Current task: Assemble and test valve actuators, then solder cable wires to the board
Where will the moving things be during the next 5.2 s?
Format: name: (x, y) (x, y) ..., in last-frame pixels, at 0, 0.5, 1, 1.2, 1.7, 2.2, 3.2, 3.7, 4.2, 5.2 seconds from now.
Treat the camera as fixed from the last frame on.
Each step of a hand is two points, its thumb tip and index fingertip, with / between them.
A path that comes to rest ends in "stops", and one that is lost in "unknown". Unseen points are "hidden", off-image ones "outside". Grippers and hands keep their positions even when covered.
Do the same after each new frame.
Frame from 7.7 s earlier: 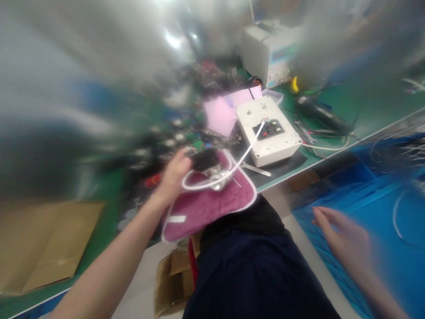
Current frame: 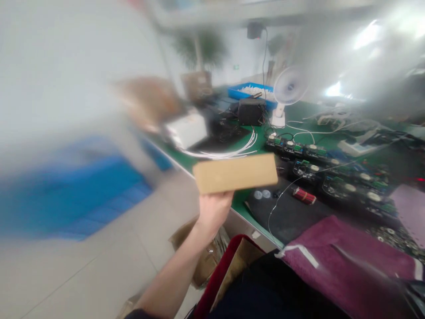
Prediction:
black valve actuator with metal valve and white cable: hidden hidden outside outside outside outside outside (411, 251) (408, 254) (420, 255)
small brown cardboard box: (236, 174) (225, 153) (277, 169) stops
left hand: (226, 189)/(235, 184) (229, 171)/(232, 163) (267, 195)/(268, 191) (265, 194)/(266, 189) unknown

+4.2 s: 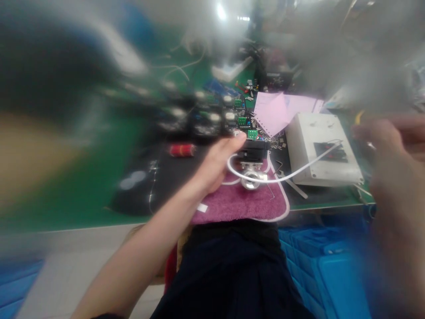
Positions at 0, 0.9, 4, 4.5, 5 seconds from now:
right hand: (367, 118)/(369, 107) (315, 117)/(316, 117) (334, 123)/(333, 120) stops

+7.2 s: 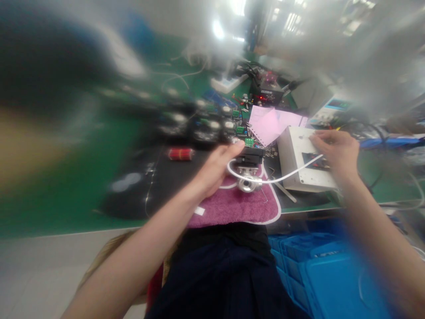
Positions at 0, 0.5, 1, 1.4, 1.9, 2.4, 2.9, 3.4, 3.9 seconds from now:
black valve actuator with metal valve and white cable: (248, 159) (248, 160) (248, 162) (244, 158) (238, 152) (230, 175) (235, 191) (243, 184) (242, 170)

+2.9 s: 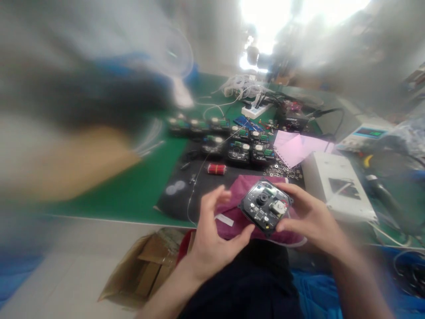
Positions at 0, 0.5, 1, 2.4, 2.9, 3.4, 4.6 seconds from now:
black valve actuator with metal valve and white cable: (266, 206) (275, 201) (273, 188) stops
left hand: (250, 234)/(229, 191) (277, 225)/(270, 173) (280, 193)/(258, 172) (270, 184)/(264, 174) (271, 196)/(266, 174) (270, 200)/(268, 174) (271, 202)/(268, 175)
right hand: (276, 228)/(277, 187) (299, 214)/(303, 193) unknown

